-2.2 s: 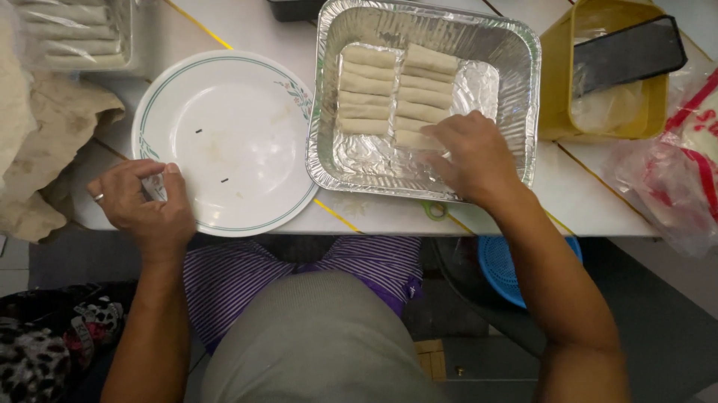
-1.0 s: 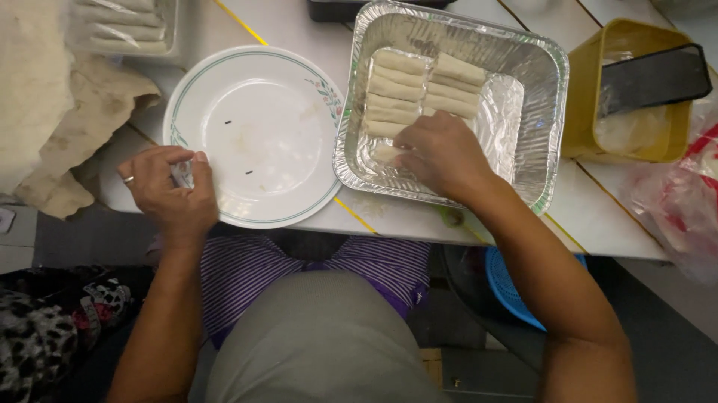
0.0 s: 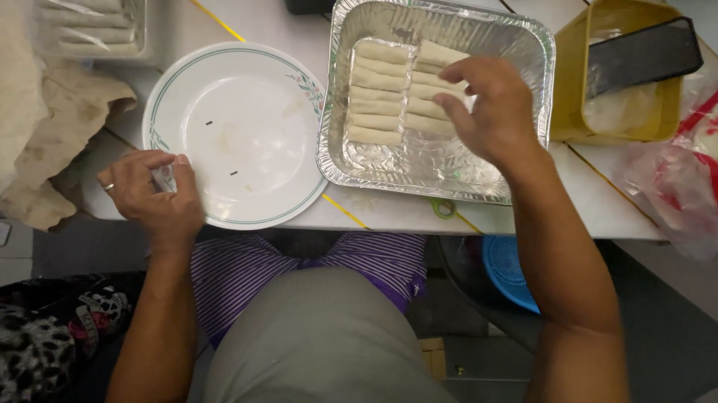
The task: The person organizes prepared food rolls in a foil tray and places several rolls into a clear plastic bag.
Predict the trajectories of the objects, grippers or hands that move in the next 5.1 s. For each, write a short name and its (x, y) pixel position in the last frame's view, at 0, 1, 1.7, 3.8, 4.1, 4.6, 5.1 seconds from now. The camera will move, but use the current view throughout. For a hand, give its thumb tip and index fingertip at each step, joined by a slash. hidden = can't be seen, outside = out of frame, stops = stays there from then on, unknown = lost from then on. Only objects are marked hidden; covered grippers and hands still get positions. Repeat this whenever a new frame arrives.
pale spring roll: (374, 135) (379, 141) (429, 140) (436, 139) stops
pale spring roll: hidden hidden hidden hidden (417, 1) (423, 95) (426, 106)
right hand: (437, 98)/(443, 82) (398, 140)/(407, 147) (433, 147)/(438, 135) unknown

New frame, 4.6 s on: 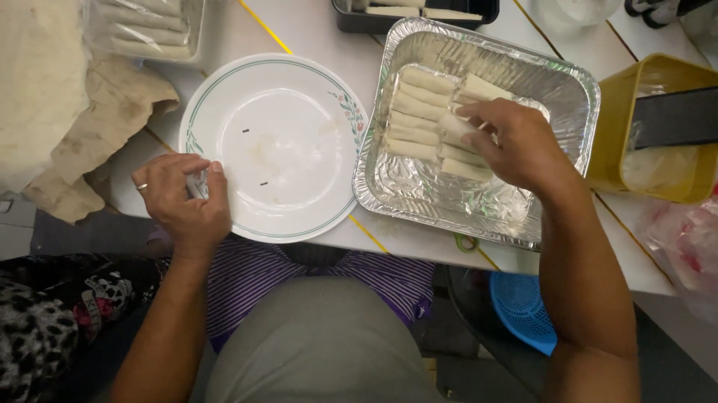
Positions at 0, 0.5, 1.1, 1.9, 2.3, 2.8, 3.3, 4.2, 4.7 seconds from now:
pale spring roll: (460, 128) (462, 139) (464, 185) stops
right hand: (469, 139)/(458, 114) (472, 154)/(465, 120) (467, 193)/(467, 171) (487, 212)/(505, 164) (479, 202)/(498, 159) (467, 199)/(491, 158) (461, 197)/(487, 157) (514, 223)/(544, 207) (514, 251)/(566, 230)

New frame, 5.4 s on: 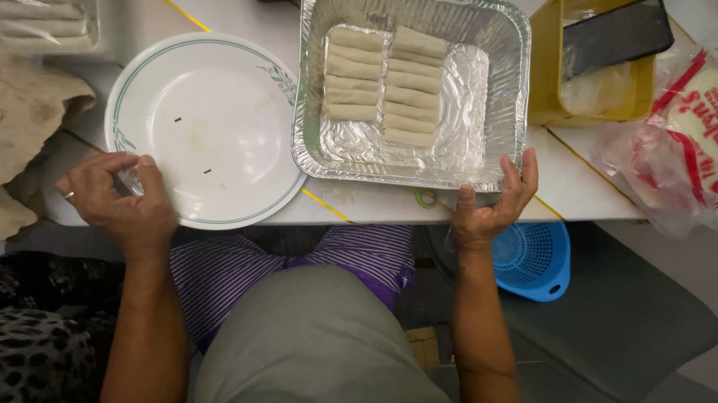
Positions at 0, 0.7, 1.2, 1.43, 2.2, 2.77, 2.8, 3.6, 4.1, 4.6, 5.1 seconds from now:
pale spring roll: (408, 138) (408, 138) (408, 138) (408, 138) (404, 139) (400, 139) (400, 138) (345, 140) stops
right hand: (467, 187)/(502, 158) (479, 184)/(511, 158) (470, 158)/(492, 147) (465, 139)/(481, 128) (421, 148)/(418, 131) (405, 152)/(410, 137) (405, 151)/(410, 137) (354, 150)/(361, 139) (351, 141)/(359, 128) (403, 82)/(408, 61) (357, 148)/(360, 132)

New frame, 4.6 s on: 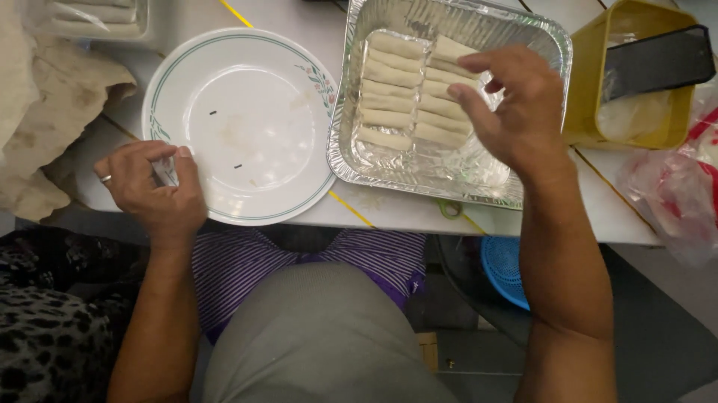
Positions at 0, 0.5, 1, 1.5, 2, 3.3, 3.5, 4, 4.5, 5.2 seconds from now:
pale spring roll: (385, 139) (380, 137) (424, 154) (432, 150) stops
right hand: (448, 91)/(457, 71) (387, 152)/(392, 135) (429, 161)/(429, 149) (438, 162)/(443, 149) (437, 158)/(446, 148) (448, 152)/(452, 146) (445, 152)/(450, 142) (500, 93)/(519, 78) (475, 47)/(486, 25) outside

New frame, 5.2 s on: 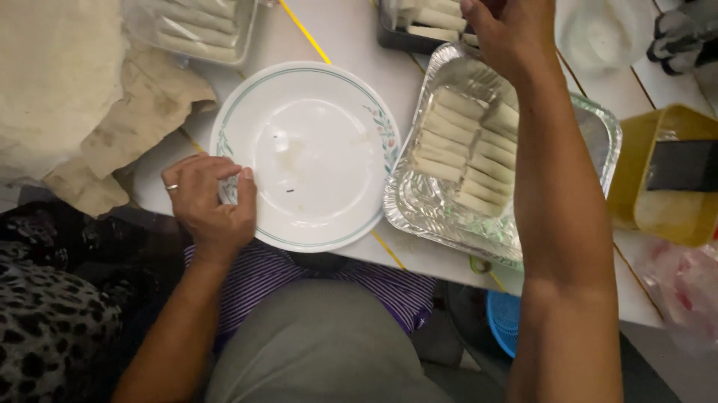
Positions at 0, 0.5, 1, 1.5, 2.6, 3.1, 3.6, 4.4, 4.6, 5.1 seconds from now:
clear plastic bag of rolls: (417, 9) (412, 3) outside outside outside outside (413, 2) (329, 171) (324, 185) (301, 193)
left hand: (242, 168)/(238, 172) (240, 168)/(234, 170) (241, 168)/(235, 170) (240, 168)/(234, 170) (242, 170)/(236, 172) (244, 171)/(239, 173) (243, 174)/(233, 174) (308, 196)/(305, 162) (300, 194)/(293, 161) (287, 194)/(266, 148)
right hand: outside/(494, 15) (411, 2)/(435, 1) (399, 17)/outside outside outside outside outside (409, 155)/(375, 119) (393, 179)/(370, 147) (350, 221)/(354, 227)

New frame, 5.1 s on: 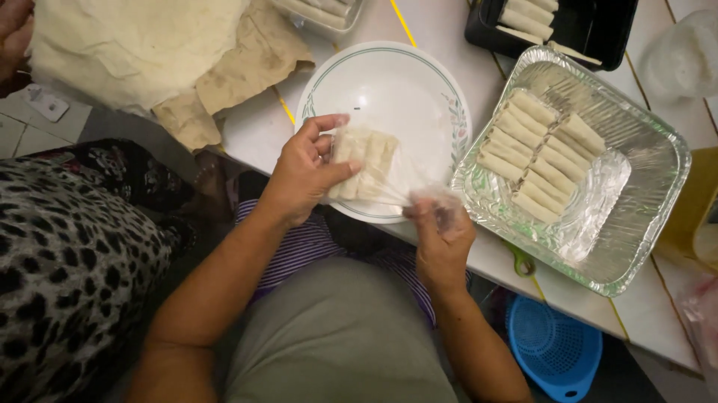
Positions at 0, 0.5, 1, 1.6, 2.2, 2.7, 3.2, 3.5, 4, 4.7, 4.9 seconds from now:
clear plastic bag of rolls: (372, 166) (379, 175) (377, 173) (384, 179) (386, 182) (384, 181) (384, 184) (382, 183) (383, 184) (373, 183) (374, 182)
left hand: (358, 165)/(344, 120) (360, 167)/(356, 120) (353, 154)/(356, 115) (369, 169)/(373, 125) (373, 176)/(382, 131) (375, 165)/(375, 130) (368, 164)/(373, 139) (363, 164)/(367, 134) (368, 160)/(369, 133) (366, 170)/(363, 134) (378, 203)/(375, 175)
right hand: (416, 199)/(419, 206) (408, 219)/(422, 226) (412, 236)/(428, 228) (416, 233)/(424, 232) (413, 238)/(423, 234) (416, 239)/(427, 227) (410, 240)/(410, 235) (408, 240)/(416, 230) (412, 250)/(424, 233) (419, 252)/(429, 234) (416, 251)/(424, 238)

